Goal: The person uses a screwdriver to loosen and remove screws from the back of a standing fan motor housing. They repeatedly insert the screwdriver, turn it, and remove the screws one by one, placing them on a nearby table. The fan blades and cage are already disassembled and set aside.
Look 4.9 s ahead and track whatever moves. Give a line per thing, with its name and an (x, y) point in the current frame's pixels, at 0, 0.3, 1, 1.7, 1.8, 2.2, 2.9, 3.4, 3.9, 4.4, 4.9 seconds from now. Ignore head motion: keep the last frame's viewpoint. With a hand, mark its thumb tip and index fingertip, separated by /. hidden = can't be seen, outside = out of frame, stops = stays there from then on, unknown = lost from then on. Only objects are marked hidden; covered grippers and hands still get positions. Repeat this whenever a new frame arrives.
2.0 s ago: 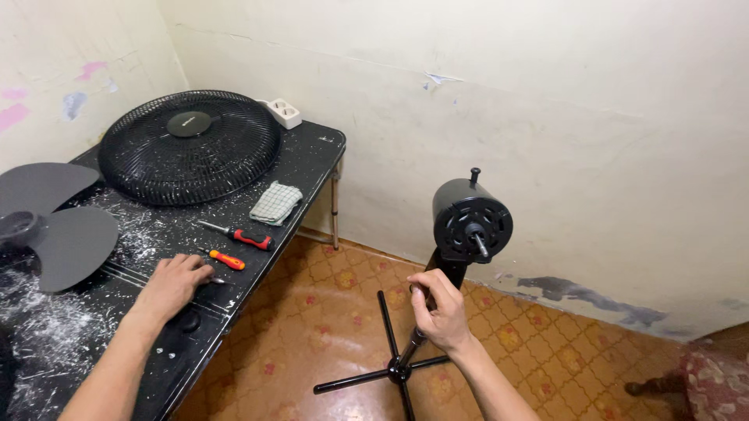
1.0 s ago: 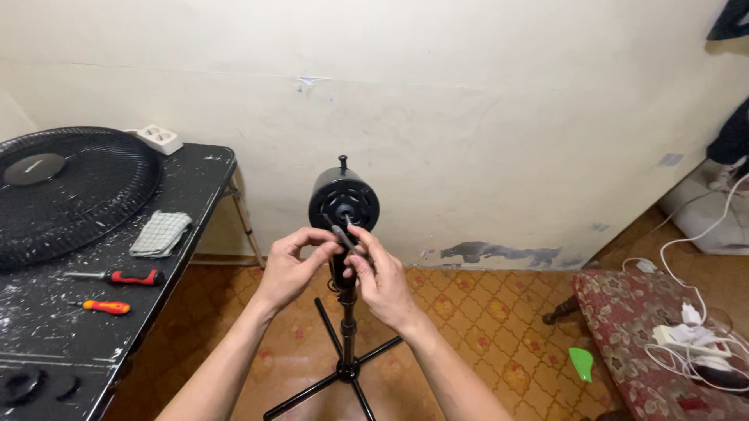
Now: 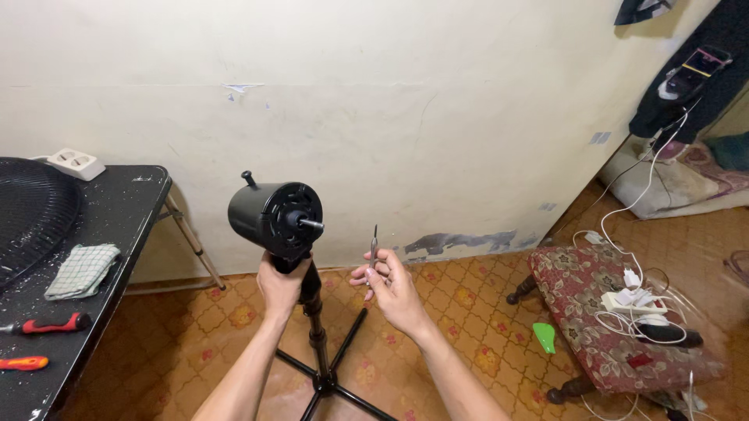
small silver screwdriver: (373, 253) (372, 255) (357, 260) (351, 271) (345, 271) (314, 278) (314, 261) (316, 261) (309, 253) (320, 245) (310, 257)
black standing fan without blades or cage: (279, 223) (264, 235) (251, 241) (274, 267) (270, 266) (258, 288) (272, 265) (274, 267) stops
left hand: (308, 256)/(284, 246) (305, 259)/(271, 256) (303, 262)/(289, 267) (314, 273)/(304, 274) (312, 287)/(302, 280) (211, 221)/(205, 193) (291, 250)/(294, 209) (295, 251)/(299, 217) (295, 251)/(303, 222) (290, 254)/(298, 226) (296, 240)/(296, 222)
right hand: (370, 268)/(366, 257) (365, 273)/(363, 261) (352, 275)/(350, 268) (349, 285)/(347, 272) (343, 285)/(342, 272) (310, 287)/(312, 276) (307, 275)/(317, 242) (310, 271)/(315, 245) (302, 260)/(308, 241) (325, 252)/(317, 242) (306, 264)/(312, 239)

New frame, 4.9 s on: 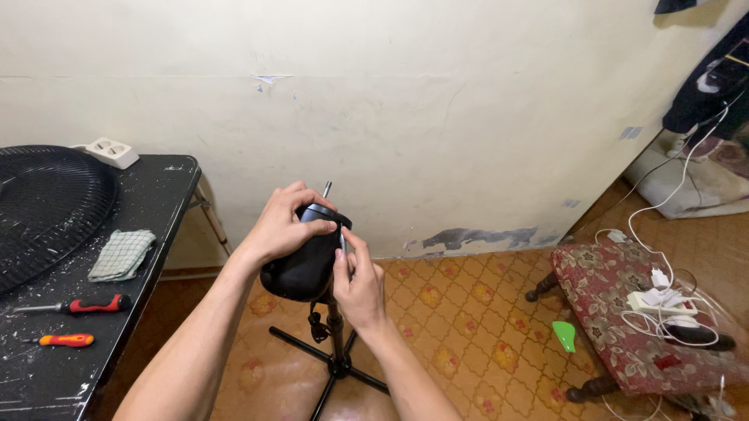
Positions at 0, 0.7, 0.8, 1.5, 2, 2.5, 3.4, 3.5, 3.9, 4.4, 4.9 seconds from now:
small silver screwdriver: (343, 244) (338, 250) (340, 252) (339, 248) (338, 240) (348, 239) (363, 237) (359, 244) (366, 232) (362, 246) (362, 258)
left hand: (330, 227)/(330, 210) (323, 231)/(274, 178) (323, 231)/(281, 182) (330, 230)/(308, 222) (331, 227)/(306, 217) (334, 225)/(309, 214) (334, 230)/(309, 216) (333, 229)/(309, 215) (333, 234)/(312, 217) (332, 246)/(320, 205) (333, 243)/(324, 203)
right hand: (339, 252)/(345, 227) (334, 256)/(338, 235) (335, 258)/(336, 236) (336, 250)/(339, 233) (335, 249)/(343, 230) (346, 242)/(346, 223) (356, 237)/(350, 222) (355, 243)/(351, 226) (362, 237)/(354, 225) (365, 253)/(354, 237) (368, 265)/(353, 245)

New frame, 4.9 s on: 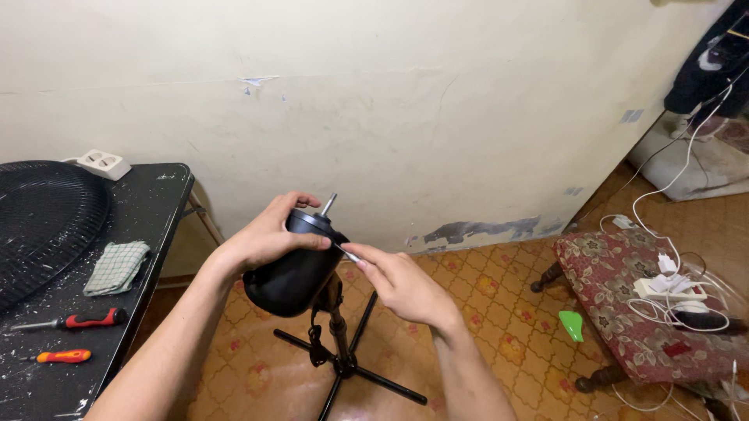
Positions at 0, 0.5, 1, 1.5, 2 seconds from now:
small silver screwdriver: (352, 257) (353, 259) (337, 284) (335, 266) (313, 260)
black standing fan without blades or cage: (295, 265) (280, 256) (289, 273) (281, 245) (274, 232)
left hand: (323, 244)/(314, 203) (269, 205)/(270, 187) (259, 335)/(242, 283) (301, 285)/(287, 259) (298, 265)/(291, 251)
right hand: (357, 264)/(342, 245) (354, 264)/(351, 259) (336, 271)/(337, 237) (332, 258)/(333, 235) (311, 252)/(314, 253)

